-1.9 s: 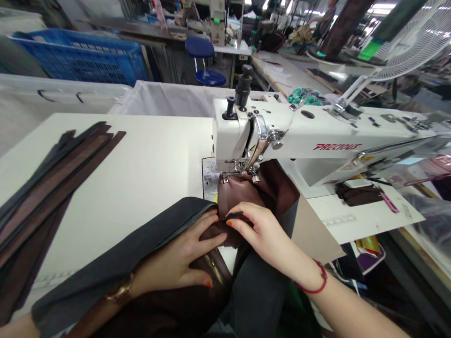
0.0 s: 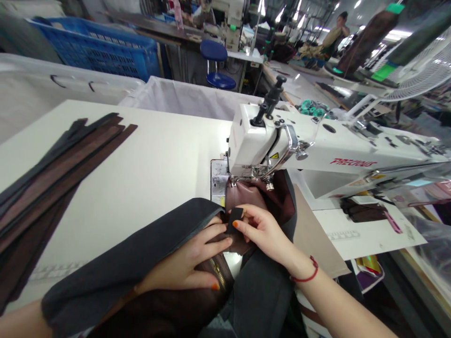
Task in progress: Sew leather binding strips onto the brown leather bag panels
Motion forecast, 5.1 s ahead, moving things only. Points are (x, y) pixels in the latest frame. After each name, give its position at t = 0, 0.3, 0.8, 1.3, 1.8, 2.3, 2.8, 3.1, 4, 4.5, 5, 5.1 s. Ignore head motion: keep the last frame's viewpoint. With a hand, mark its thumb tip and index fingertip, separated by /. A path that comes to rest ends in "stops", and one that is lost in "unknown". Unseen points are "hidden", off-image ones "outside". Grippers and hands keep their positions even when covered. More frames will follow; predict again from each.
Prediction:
brown leather bag panel with dark grey backing: (220, 272) (219, 269) (220, 269) (221, 270) (222, 275) (230, 275) (233, 283) (230, 286) stops
brown leather binding strip: (233, 210) (231, 212) (231, 213) (231, 212) (232, 213) (235, 211) (235, 217) (233, 219) (232, 221) (232, 222) stops
left hand: (222, 287)/(236, 243) (222, 289)/(236, 241) (225, 285)/(237, 241) (222, 284)/(236, 241) (226, 252)/(232, 238) (232, 219)/(229, 226) (232, 221)/(230, 230) (228, 227)/(228, 235) (228, 232)/(228, 241) (227, 235)/(228, 242) (229, 235)/(231, 240) (229, 232)/(229, 241)
right hand: (234, 221)/(234, 221) (234, 214)/(233, 220) (232, 218)/(232, 218) (232, 218)/(235, 219) (235, 217)/(235, 219) (237, 220)/(235, 222) (237, 221)/(239, 224) (235, 225)/(239, 228) (235, 229)/(236, 231) (236, 232)/(237, 234) (239, 232)/(233, 232) (239, 233)/(232, 233)

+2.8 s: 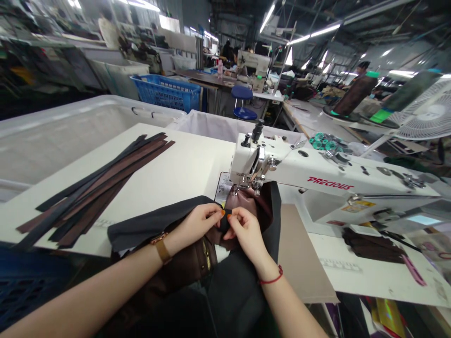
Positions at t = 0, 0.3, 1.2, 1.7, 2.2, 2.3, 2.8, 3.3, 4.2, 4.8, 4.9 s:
brown leather bag panel with dark grey backing: (215, 261) (212, 265) (212, 267) (211, 267) (212, 265) (211, 265) (208, 261) (207, 266) (206, 261) (215, 259) (215, 260)
left hand: (224, 214)/(221, 222) (220, 219)/(219, 226) (219, 221)/(218, 229) (218, 224)/(218, 231) (219, 223)/(220, 229) (220, 221)/(218, 230) (222, 225)/(219, 228) (224, 225)/(223, 221) (221, 207)/(220, 212) (225, 219)/(224, 212) (224, 213)/(223, 212)
right hand: (227, 214)/(229, 219) (225, 217)/(229, 222) (224, 220)/(227, 225) (225, 224)/(227, 227) (228, 224)/(224, 225) (227, 224)/(223, 225) (228, 231)/(224, 226) (228, 223)/(224, 221) stops

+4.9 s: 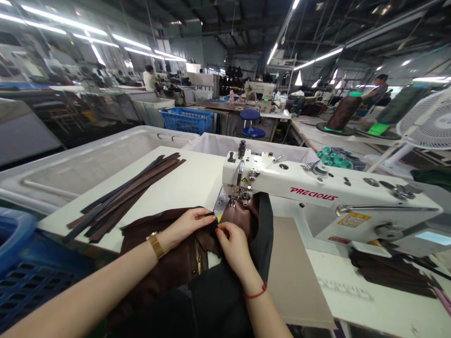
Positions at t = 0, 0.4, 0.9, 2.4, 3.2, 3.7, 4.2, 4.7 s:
brown leather bag panel with dark grey backing: (204, 263) (203, 259) (194, 253) (198, 253) (197, 257) (197, 258) (199, 256) (191, 269)
brown leather binding strip: (219, 221) (218, 216) (205, 209) (217, 216) (219, 224) (219, 222) (219, 219) (215, 217)
left hand: (215, 219)/(216, 219) (215, 220)/(216, 220) (208, 212)/(210, 217) (209, 216)/(211, 218) (204, 227)/(202, 230) (206, 223)/(202, 227) (202, 232)/(201, 235) (200, 249)/(204, 252)
right hand: (219, 229)/(215, 230) (218, 230)/(214, 231) (214, 226)/(212, 230) (216, 230)/(213, 232) (215, 232)/(212, 234) (215, 230)/(213, 231) (214, 237)/(211, 233) (214, 255)/(213, 224)

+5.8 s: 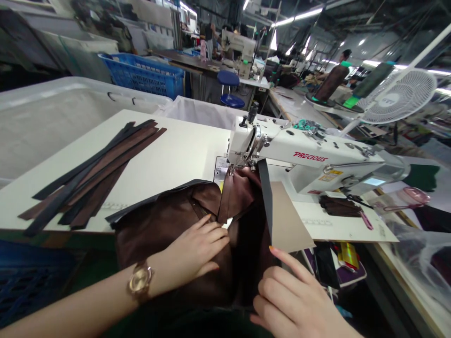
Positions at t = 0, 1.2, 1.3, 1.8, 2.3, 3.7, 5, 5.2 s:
brown leather bag panel with dark grey backing: (215, 244) (206, 256) (209, 259) (219, 259) (216, 260) (215, 257) (218, 251) (218, 251)
left hand: (220, 263)/(231, 243) (204, 304)/(197, 305) (205, 292)/(201, 292) (217, 264)/(237, 254) (221, 268)/(236, 254) (216, 292)/(211, 315) (217, 304)/(230, 277) (217, 286)/(226, 283)
right hand: (253, 302)/(256, 305) (235, 254)/(225, 255) (250, 257)/(235, 255) (254, 265)/(240, 261) (240, 309)/(224, 298) (234, 300)/(229, 281) (243, 250)/(239, 248) (241, 254)/(237, 254)

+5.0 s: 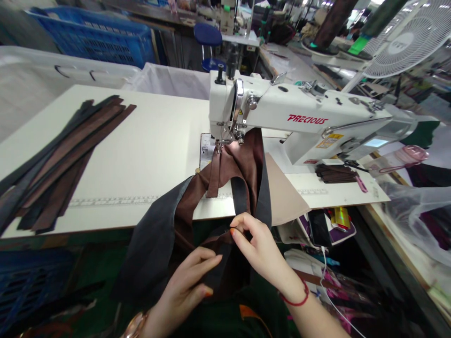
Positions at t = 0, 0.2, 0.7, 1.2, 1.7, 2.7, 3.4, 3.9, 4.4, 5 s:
brown leather bag panel with dark grey backing: (208, 235) (209, 234) (209, 235) (211, 232) (211, 233) (209, 232) (210, 232) (213, 232) (215, 228) (218, 225)
left hand: (210, 287)/(222, 259) (209, 270)/(220, 264) (216, 247)/(213, 255) (210, 255)/(215, 237) (211, 251)/(217, 241) (220, 250)/(227, 236) (217, 253)/(223, 240) (218, 247)/(220, 241) (217, 247)/(218, 239) (218, 240)/(220, 235)
right hand: (236, 230)/(231, 229) (234, 234)/(229, 235) (233, 243)/(226, 243) (232, 244)/(226, 242) (231, 235)/(229, 241) (231, 238)/(227, 246) (228, 249)/(227, 250) (229, 246)/(232, 242) (232, 240)/(229, 241) (237, 242)/(231, 237)

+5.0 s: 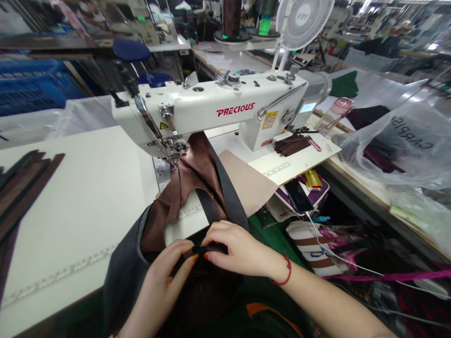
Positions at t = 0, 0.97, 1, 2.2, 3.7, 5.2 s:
left hand: (194, 258)/(195, 251) (199, 240)/(198, 246) (199, 241)/(198, 245) (197, 252)/(199, 242) (206, 260)/(207, 253) (204, 238)/(205, 247)
right hand: (210, 252)/(201, 251) (219, 233)/(208, 233) (220, 233)/(207, 235) (213, 250)/(209, 248) (213, 251)/(211, 253) (210, 248)/(206, 246)

